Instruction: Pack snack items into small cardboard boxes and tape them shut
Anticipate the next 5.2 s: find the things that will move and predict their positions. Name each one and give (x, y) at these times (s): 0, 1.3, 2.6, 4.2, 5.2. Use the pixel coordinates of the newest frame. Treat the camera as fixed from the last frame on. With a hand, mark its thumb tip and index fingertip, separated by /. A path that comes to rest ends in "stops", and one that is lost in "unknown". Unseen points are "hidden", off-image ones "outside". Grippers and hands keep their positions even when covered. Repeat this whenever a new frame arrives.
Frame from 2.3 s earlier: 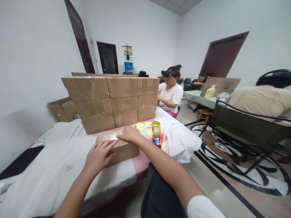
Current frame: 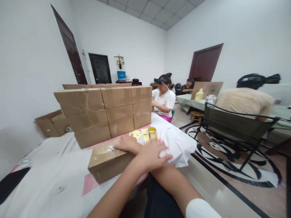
small taped cardboard box: hidden (172, 117) (161, 117) stops
small cardboard box with worn flaps: (47, 125) (47, 125) (47, 125) (35, 149) (36, 148)
green and white snack carton: hidden hidden (46, 130) (70, 124) (80, 154)
left hand: (165, 153)/(159, 151) (140, 178)/(144, 177) unknown

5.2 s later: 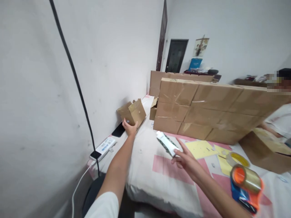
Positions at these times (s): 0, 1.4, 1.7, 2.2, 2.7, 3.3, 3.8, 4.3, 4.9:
small cardboard box with worn flaps: (133, 113) (200, 192) (200, 190) (197, 184) (202, 189) (196, 183) (201, 190) (202, 191) (197, 185)
green and white snack carton: (168, 144) (198, 190) (188, 182) hidden hidden hidden hidden hidden hidden
left hand: (136, 121)/(124, 118) (178, 192)/(176, 157) (176, 195)/(177, 159) (173, 193)/(173, 154) unknown
right hand: (173, 148)/(172, 140) (210, 203)/(205, 188) (202, 189)/(195, 183) unknown

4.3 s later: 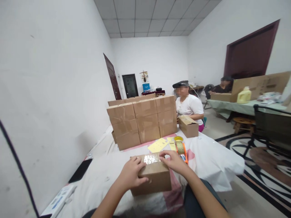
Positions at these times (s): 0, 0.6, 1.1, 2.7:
small cardboard box with worn flaps: (151, 173) (149, 171) (150, 172) (145, 166)
orange and blue tape dispenser: (181, 151) (181, 151) (181, 154) (182, 161)
left hand: (146, 181)/(146, 167) (146, 178)/(146, 166) (146, 178)/(145, 165) (151, 182)/(152, 175)
right hand: (161, 157)/(160, 158) (184, 143)/(188, 141) (178, 149)/(181, 146) (180, 156)/(180, 144)

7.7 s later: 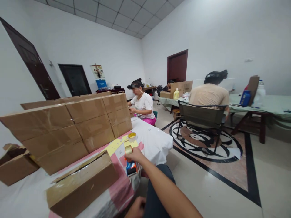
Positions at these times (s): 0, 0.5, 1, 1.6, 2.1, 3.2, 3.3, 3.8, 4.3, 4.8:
orange and blue tape dispenser: (130, 160) (133, 157) (131, 161) (131, 154) (132, 153) (134, 150) (134, 151) (135, 152) stops
strip of clear tape: hidden hidden hidden (136, 174) (134, 169) (129, 170) (131, 169) (131, 168) (116, 176) (112, 162)
right hand: (126, 157)/(127, 156) (127, 156)/(129, 155) (128, 148)/(128, 153) (135, 141)/(133, 145) (131, 143)/(131, 144) (131, 141)/(131, 141) (130, 141)/(131, 141) (135, 139)/(134, 141) unknown

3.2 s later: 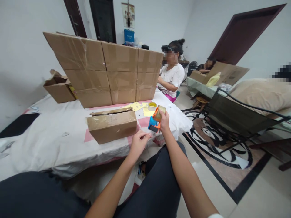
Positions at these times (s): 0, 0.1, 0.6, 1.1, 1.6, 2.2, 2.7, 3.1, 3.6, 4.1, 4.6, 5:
strip of clear tape: (151, 134) (153, 134) (152, 133) (138, 133) (139, 120) (131, 102) (109, 117) (111, 116) (112, 111) (108, 105) (112, 107) (113, 114)
left hand: (150, 134)/(152, 137) (150, 134)/(152, 137) (151, 133)/(151, 137) (143, 135)/(144, 137) (138, 127)/(135, 121) (124, 126)/(118, 106) (107, 132)/(104, 111) (107, 132)/(113, 119) (107, 131)/(109, 115) (107, 131)/(106, 113) (107, 126)/(112, 117) (106, 127)/(113, 124)

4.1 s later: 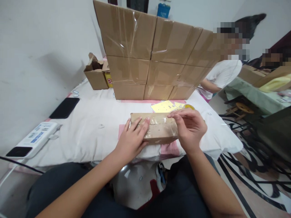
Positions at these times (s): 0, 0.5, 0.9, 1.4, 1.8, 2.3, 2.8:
strip of clear tape: (167, 119) (165, 117) (161, 124) (158, 121) (155, 124) (155, 124) (162, 127)
left hand: (146, 140)/(150, 120) (151, 137)/(159, 127) (149, 138)/(157, 136) (150, 140)/(157, 134) (151, 142)/(159, 136) (152, 143)/(160, 137) (153, 143)/(158, 132)
right hand: (174, 115)/(175, 117) (166, 115)/(169, 113) (163, 117)/(164, 111) (163, 117)/(166, 110) (158, 122)/(156, 115) (161, 119)/(162, 113) (173, 151)/(172, 117)

